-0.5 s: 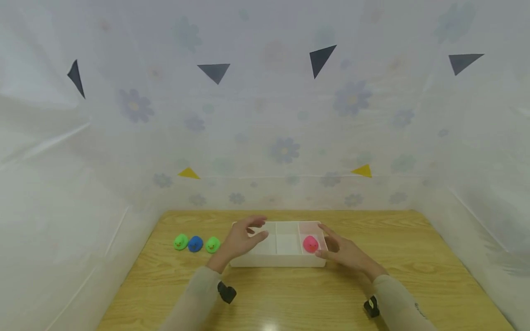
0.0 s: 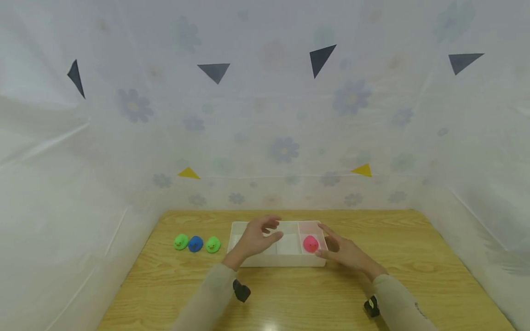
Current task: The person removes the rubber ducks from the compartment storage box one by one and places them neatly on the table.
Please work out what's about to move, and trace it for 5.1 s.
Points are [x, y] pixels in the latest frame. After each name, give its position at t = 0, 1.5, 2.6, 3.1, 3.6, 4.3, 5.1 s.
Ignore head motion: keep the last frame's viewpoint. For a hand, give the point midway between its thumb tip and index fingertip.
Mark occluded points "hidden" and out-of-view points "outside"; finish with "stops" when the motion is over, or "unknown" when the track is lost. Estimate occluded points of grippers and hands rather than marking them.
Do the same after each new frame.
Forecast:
pink rubber duck: [311, 244] [311, 244] [311, 243] [312, 243] [312, 243] [312, 241] [303, 225]
left hand: [284, 226] [313, 239] [314, 245] [315, 245] [316, 244] [317, 245] [309, 225]

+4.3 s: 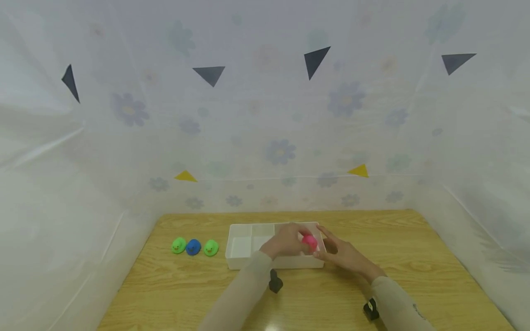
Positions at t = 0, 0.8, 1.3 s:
pink rubber duck: [310, 242] [301, 226] [290, 223]
left hand: [315, 246] [306, 226] [295, 222]

